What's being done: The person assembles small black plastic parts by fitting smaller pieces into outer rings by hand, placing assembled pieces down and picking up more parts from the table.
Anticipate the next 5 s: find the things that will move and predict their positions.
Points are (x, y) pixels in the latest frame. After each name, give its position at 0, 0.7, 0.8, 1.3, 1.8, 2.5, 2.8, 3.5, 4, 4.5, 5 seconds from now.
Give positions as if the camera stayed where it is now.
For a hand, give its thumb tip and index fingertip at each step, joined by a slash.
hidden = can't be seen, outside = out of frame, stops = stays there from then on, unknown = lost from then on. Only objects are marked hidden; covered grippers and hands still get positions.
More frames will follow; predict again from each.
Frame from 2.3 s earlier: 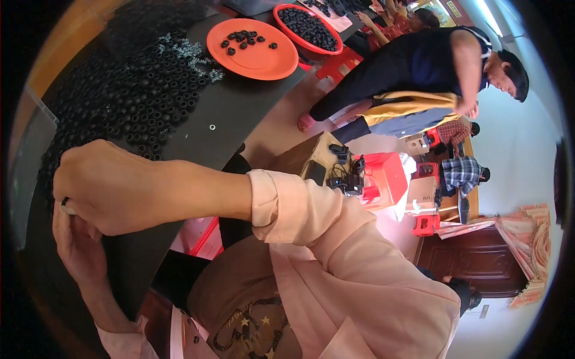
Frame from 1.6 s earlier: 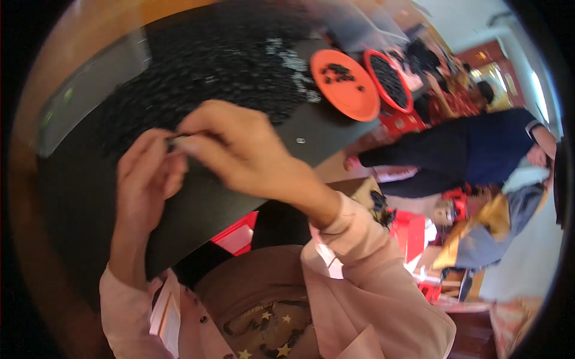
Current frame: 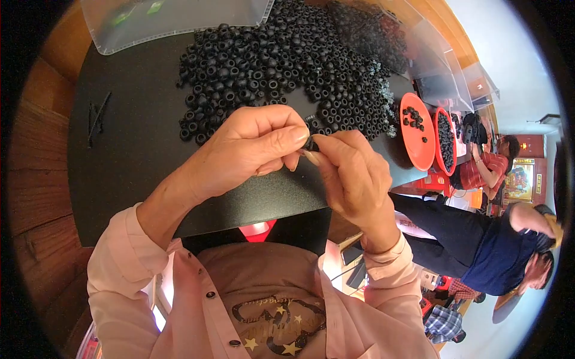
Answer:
small black plastic ring: (309, 143) (307, 147) (305, 148) (306, 138) (308, 146) (309, 144) (309, 147) (309, 173) hidden hidden hidden
left hand: (303, 129)/(303, 149) (304, 131)/(302, 146) (302, 133)/(300, 144) (300, 123)/(302, 136) (302, 131)/(304, 143) (303, 130)/(306, 145) (302, 136)/(303, 147) (311, 153)/(293, 180) (301, 162)/(278, 181) (257, 146)/(269, 149) (266, 131)/(276, 133)
right hand: (314, 153)/(321, 138) (311, 160)/(318, 145) (310, 161)/(315, 148) (305, 146)/(312, 134) (301, 158)/(314, 141) (307, 156)/(318, 140) (306, 153)/(313, 144) (299, 190)/(305, 155) (286, 179)/(299, 155) (274, 181)/(298, 164) (288, 173)/(299, 147)

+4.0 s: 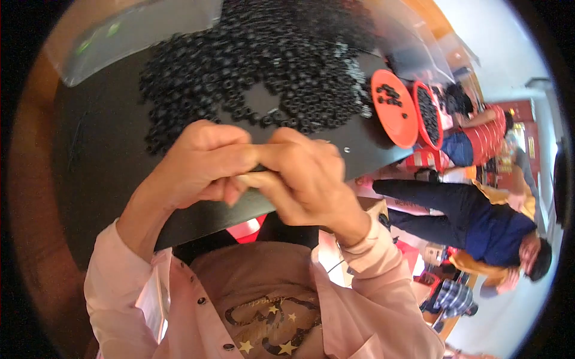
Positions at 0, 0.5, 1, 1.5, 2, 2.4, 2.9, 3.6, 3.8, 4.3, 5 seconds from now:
small black plastic ring: hidden hidden hidden (236, 160) (241, 183) hidden hidden hidden hidden hidden hidden
left hand: (257, 158)/(239, 182) (206, 149)/(228, 150) (215, 133)/(233, 133) (218, 139)/(240, 156) (240, 153)/(231, 186) (197, 77)/(212, 133) (151, 58)/(171, 94) (170, 60)/(182, 92) (172, 63)/(185, 96) (186, 65)/(197, 102) (240, 108)/(243, 145)
right hand: (244, 178)/(249, 152) (227, 183)/(249, 161) (241, 172)/(248, 143) (238, 189)/(247, 156) (233, 206)/(248, 181) (398, 108)/(399, 105) (298, 127)/(293, 107) (257, 119)/(260, 104) (262, 121)/(271, 111) (262, 119)/(264, 108) (249, 136)/(254, 113)

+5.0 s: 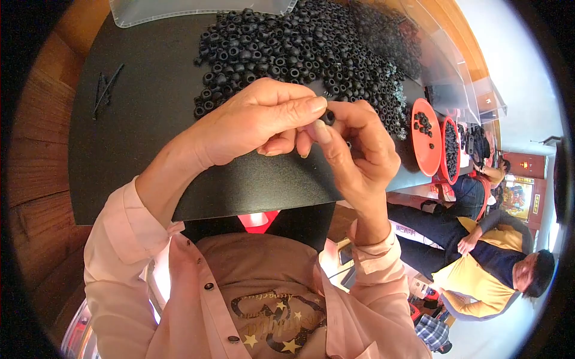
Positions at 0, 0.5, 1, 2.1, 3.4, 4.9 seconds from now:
left hand: (324, 100)/(311, 134) (326, 104)/(312, 138) (326, 100)/(316, 133) (319, 104)/(316, 133) (319, 114)/(309, 137) (318, 98)/(319, 125)
right hand: (318, 128)/(331, 108) (319, 130)/(326, 105) (318, 126)/(327, 101) (314, 127)/(321, 102) (312, 129)/(318, 104) (326, 131)/(333, 105)

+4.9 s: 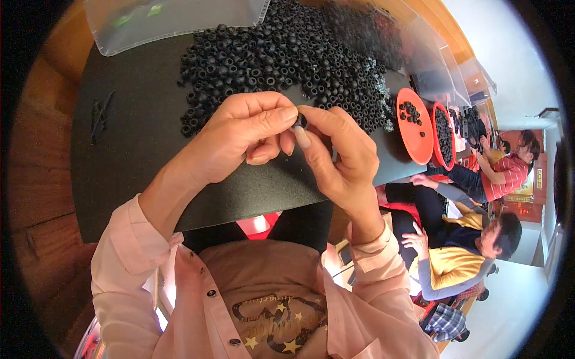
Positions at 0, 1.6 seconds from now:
small black plastic ring: (299, 121) (282, 104)
left hand: (288, 104)/(292, 130) (267, 92)/(285, 101)
right hand: (301, 135)/(303, 108) (311, 122)/(306, 99)

